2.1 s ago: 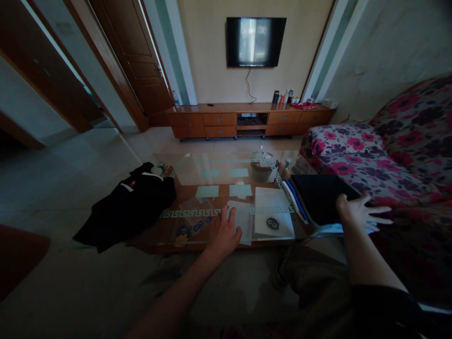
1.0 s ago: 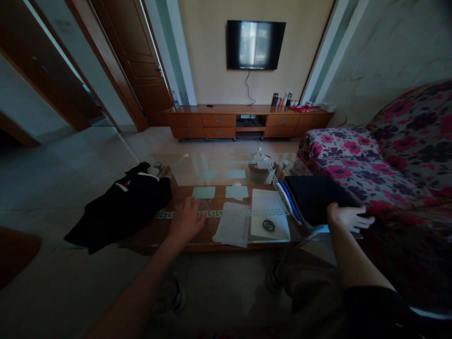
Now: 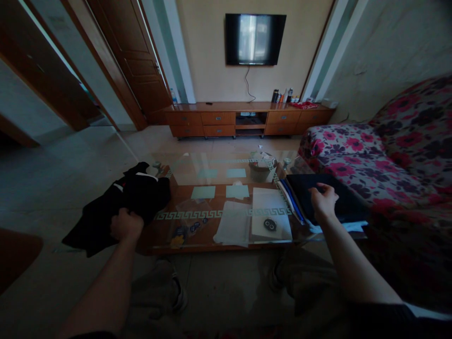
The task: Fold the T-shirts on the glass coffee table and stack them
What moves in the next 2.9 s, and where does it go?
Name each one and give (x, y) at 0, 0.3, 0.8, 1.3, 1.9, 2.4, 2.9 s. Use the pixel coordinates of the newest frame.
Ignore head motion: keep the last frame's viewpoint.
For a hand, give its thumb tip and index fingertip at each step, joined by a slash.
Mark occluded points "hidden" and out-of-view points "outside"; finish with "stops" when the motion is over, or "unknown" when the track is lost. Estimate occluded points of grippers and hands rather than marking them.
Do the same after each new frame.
black T-shirt with red logo and white cuffs: (134, 196) (149, 192) (225, 211) (227, 214) (224, 226) (223, 228) (220, 230)
left hand: (136, 211)/(129, 213) (175, 191)/(176, 186) (234, 228)/(238, 213) (216, 222)/(216, 207) (216, 224)/(213, 214) (214, 217)/(212, 214) (201, 213)/(207, 205)
right hand: (311, 190)/(320, 186) (284, 191)/(284, 188) (254, 224)/(251, 217) (256, 211)/(266, 194) (252, 223)/(253, 220) (252, 241)/(253, 213) (252, 240)/(251, 214)

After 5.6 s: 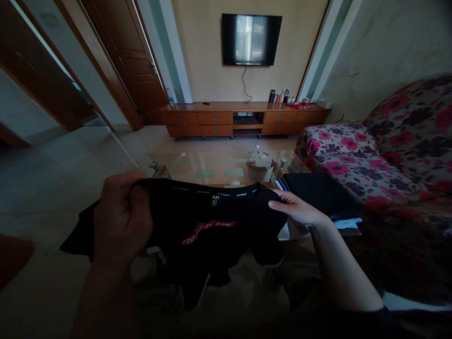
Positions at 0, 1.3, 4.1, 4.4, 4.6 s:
black T-shirt with red logo and white cuffs: (210, 241) (222, 238) (205, 310) (215, 229) (223, 211)
left hand: (145, 189)/(147, 177) (152, 195)/(159, 188) outside (26, 131)/(48, 131) (124, 137)/(129, 138)

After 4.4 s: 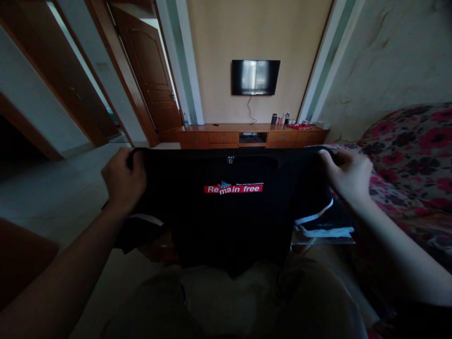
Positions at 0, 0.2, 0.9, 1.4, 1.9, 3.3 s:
left hand: (141, 156)/(143, 155) (171, 157)/(172, 157) (200, 177)/(199, 176) (212, 189)/(211, 188) (215, 190)/(213, 184) (192, 208)/(185, 209)
right hand: (321, 153)/(325, 164) (294, 156)/(300, 166) (266, 177)/(270, 180) (255, 187)/(258, 188) (250, 186)/(252, 182) (251, 227)/(256, 218)

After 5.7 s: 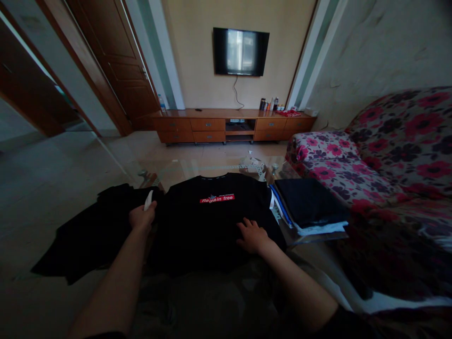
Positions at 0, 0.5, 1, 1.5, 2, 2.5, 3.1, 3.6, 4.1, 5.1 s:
left hand: (157, 204)/(151, 208) (152, 205)/(150, 208) (153, 208)/(146, 197) (187, 212)/(182, 204) (174, 217)/(171, 223) (176, 209)/(177, 204) (188, 200)/(187, 198) (198, 196)/(188, 187) (193, 189)/(187, 183) (184, 228)/(173, 217)
right hand: (238, 243)/(237, 225) (238, 243)/(237, 225) (238, 243)/(237, 225) (239, 244)/(237, 226) (239, 244)/(237, 225) (238, 244)/(237, 226) (237, 244)/(235, 225) (237, 245)/(234, 223) (238, 239)/(235, 222) (248, 237)/(248, 219)

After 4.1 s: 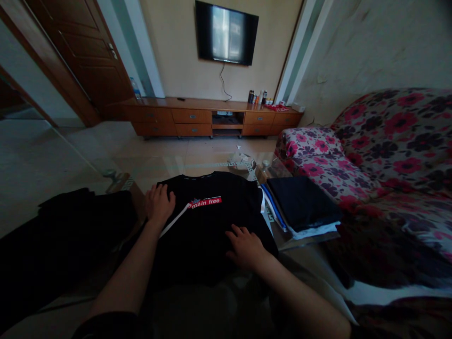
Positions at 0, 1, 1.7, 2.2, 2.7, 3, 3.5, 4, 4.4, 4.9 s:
black T-shirt with red logo and white cuffs: (205, 229) (207, 239) (208, 232) (206, 235) (204, 234) (204, 234) (204, 234) (205, 232) stops
left hand: (173, 194)/(166, 186) (162, 243)/(148, 230) (178, 235)/(171, 220) (178, 235)/(171, 221) unknown
right hand: (229, 255)/(226, 233) (241, 250)/(240, 227) (259, 204)/(264, 208) (245, 210)/(241, 205) (246, 215)/(238, 207) (247, 214)/(238, 205) (243, 213)/(237, 208) (243, 210)/(242, 198) (242, 204)/(243, 194) (232, 196)/(236, 191)

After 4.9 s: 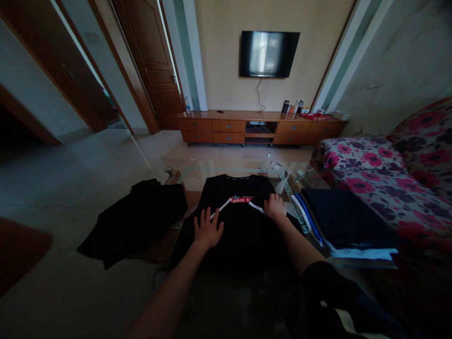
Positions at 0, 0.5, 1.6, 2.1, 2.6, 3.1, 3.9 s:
right hand: (266, 200)/(269, 196) (261, 188)/(269, 183) (257, 196)/(266, 189) (256, 198)/(265, 191) (273, 212)/(284, 204) (275, 218)/(281, 208) (287, 238)/(291, 230)

